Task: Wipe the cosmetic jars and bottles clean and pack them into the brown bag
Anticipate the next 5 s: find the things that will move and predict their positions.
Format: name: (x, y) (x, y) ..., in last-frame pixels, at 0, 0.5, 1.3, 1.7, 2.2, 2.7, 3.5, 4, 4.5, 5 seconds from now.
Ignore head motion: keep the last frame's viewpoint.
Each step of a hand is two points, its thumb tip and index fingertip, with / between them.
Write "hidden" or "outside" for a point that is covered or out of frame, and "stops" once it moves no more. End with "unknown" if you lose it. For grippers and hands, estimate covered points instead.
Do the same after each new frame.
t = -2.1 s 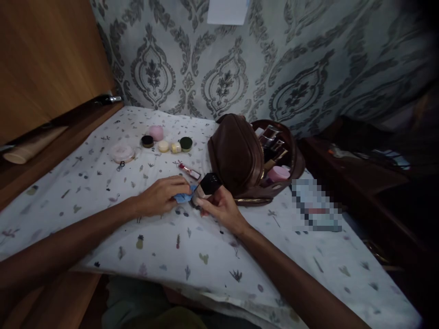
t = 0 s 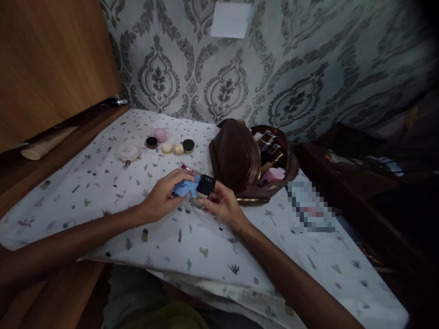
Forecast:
blue cleaning cloth: (185, 188) (185, 194) (226, 209) (274, 232) (248, 178) stops
foundation bottle with black cap: (202, 188) (206, 190) (298, 224) outside (357, 153) (304, 147) (274, 166) (279, 163) (271, 166) (276, 165)
left hand: (188, 192)/(195, 184) (184, 199)/(191, 194) (248, 203)/(237, 203) (311, 212)/(283, 225) (252, 175)/(262, 168) (244, 176)/(267, 165) (245, 175)/(268, 163) (247, 173)/(268, 161) (249, 173)/(271, 162) (248, 174)/(267, 161)
right hand: (194, 202)/(199, 188) (199, 200)/(200, 184) (291, 241)/(287, 197) (425, 291)/(409, 246) (334, 155)/(342, 162) (281, 152)/(286, 151) (264, 180)/(265, 174) (270, 174)/(268, 177) (262, 173)/(264, 174) (267, 173)/(264, 171)

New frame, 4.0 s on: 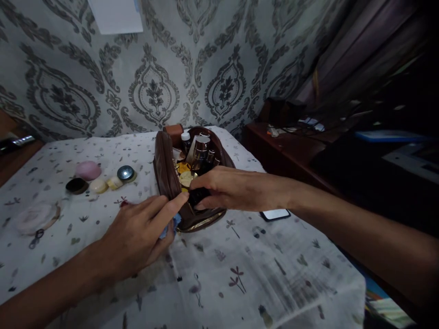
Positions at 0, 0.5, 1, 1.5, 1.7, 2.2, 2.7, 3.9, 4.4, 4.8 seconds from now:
blue cleaning cloth: (171, 225) (171, 225) (172, 225) (173, 224) (174, 224) (171, 220) (170, 221) hidden outside (151, 302)
left hand: (169, 217)/(188, 194) (170, 219)/(190, 195) (170, 219)/(187, 194) (172, 217)/(191, 197) (176, 216)/(191, 199) (174, 211)/(193, 199) (174, 212)/(190, 205) unknown
right hand: (197, 207)/(198, 208) (192, 203)/(198, 201) (195, 203)/(194, 198) (194, 206)/(196, 206) (194, 209)/(193, 203) (207, 204)/(207, 202) (203, 207)/(204, 204) (202, 194)/(188, 184) (194, 218)/(180, 207) (192, 216)/(180, 204)

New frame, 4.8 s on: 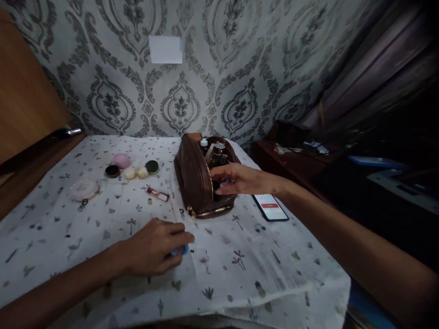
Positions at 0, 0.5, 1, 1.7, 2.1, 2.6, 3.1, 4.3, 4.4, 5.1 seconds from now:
blue cleaning cloth: (180, 249) (131, 194) (138, 186) (147, 195) (137, 191) (139, 194) (143, 199) (137, 196) (137, 197) (150, 202)
red lip gloss tube: (158, 194) (158, 194) (158, 194) (158, 197) (152, 194) (157, 192) (160, 192) (146, 209) (145, 210) (162, 192)
left hand: (180, 247)/(192, 244) (134, 190)/(140, 187) (138, 186)/(139, 178) (143, 196)/(151, 188) (141, 189)/(144, 183) (144, 195)/(147, 186) (147, 196)/(147, 199) (143, 193)/(142, 195) (144, 193)/(141, 196) (153, 206)/(159, 191)
right hand: (215, 194)/(204, 187) (214, 184)/(208, 174) (162, 199)/(156, 191) (151, 199)/(153, 196) (149, 200)/(154, 188) (152, 192)/(158, 190) (152, 194)/(157, 196) (140, 209)/(148, 206) (142, 209)/(148, 202) (156, 194)/(161, 194)

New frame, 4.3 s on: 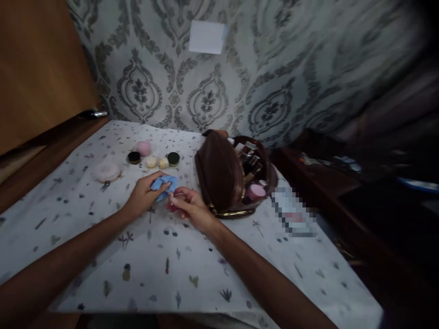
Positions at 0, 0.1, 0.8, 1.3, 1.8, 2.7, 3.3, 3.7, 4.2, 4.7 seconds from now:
blue cleaning cloth: (164, 186) (163, 187) (177, 194) (173, 193) (168, 188) (169, 194) (171, 196) (165, 189) (166, 194) (169, 197)
red lip gloss tube: (172, 200) (171, 202) (187, 185) (186, 184) (183, 188) (183, 188) (184, 190) (179, 198) (180, 191) (188, 187)
left hand: (171, 184)/(167, 186) (171, 184)/(166, 187) (180, 198)/(185, 184) (180, 198)/(182, 187) (176, 191)/(173, 185) (179, 196)/(174, 194) (178, 197)/(180, 195) (173, 188)/(174, 184) (172, 192)/(175, 191) (177, 200)/(178, 198)
right hand: (170, 200)/(172, 198) (171, 200)/(172, 193) (186, 187)/(185, 187) (191, 182)/(189, 177) (187, 185)/(188, 182) (186, 182)/(189, 181) (186, 185)/(183, 188) (180, 189)/(180, 192) (184, 186)/(179, 192) (191, 181)/(188, 185)

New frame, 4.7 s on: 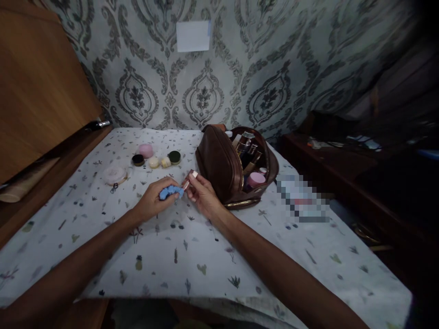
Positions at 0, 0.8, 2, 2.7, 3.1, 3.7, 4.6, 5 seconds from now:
blue cleaning cloth: (171, 192) (165, 191) (225, 181) (218, 190) stops
red lip gloss tube: (189, 181) (186, 181) (306, 143) (240, 142) hidden hidden hidden hidden
left hand: (179, 193)/(180, 192) (178, 187)/(170, 183) (217, 180)/(246, 172) (214, 188)/(237, 176) (208, 190)/(235, 176) (213, 187)/(235, 176) (209, 189)/(236, 175) (209, 188)/(237, 175)
right hand: (189, 174)/(189, 179) (192, 170)/(187, 173) (327, 134)/(322, 140) (239, 147)/(235, 143) (229, 154)/(224, 148) (232, 156)/(221, 156) (233, 150)/(226, 148) (236, 143)/(223, 142)

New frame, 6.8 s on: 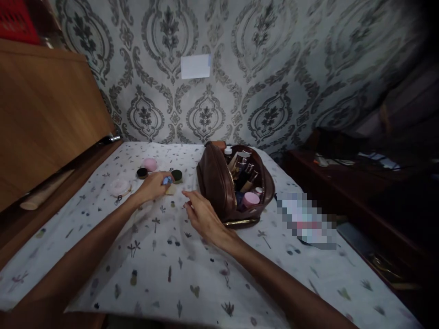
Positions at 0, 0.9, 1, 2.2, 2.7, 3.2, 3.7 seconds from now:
blue cleaning cloth: (167, 181) (161, 196) (163, 198) (166, 207) (166, 200) (163, 199) (166, 204)
small yellow cream jar: (180, 174) (180, 174) (180, 174) (179, 203) (182, 200) (180, 200) (177, 202)
left hand: (168, 183)/(173, 181) (164, 192)/(165, 189) (167, 195)/(167, 191) (173, 198)/(179, 197) (175, 205)/(171, 195) (168, 205)/(175, 195) (175, 214)/(176, 197)
right hand: (186, 205)/(178, 194) (173, 217)/(169, 205) (167, 223)/(163, 206) (175, 209)/(180, 199) (180, 203)/(185, 196) (181, 203)/(184, 195) (179, 205)/(179, 199)

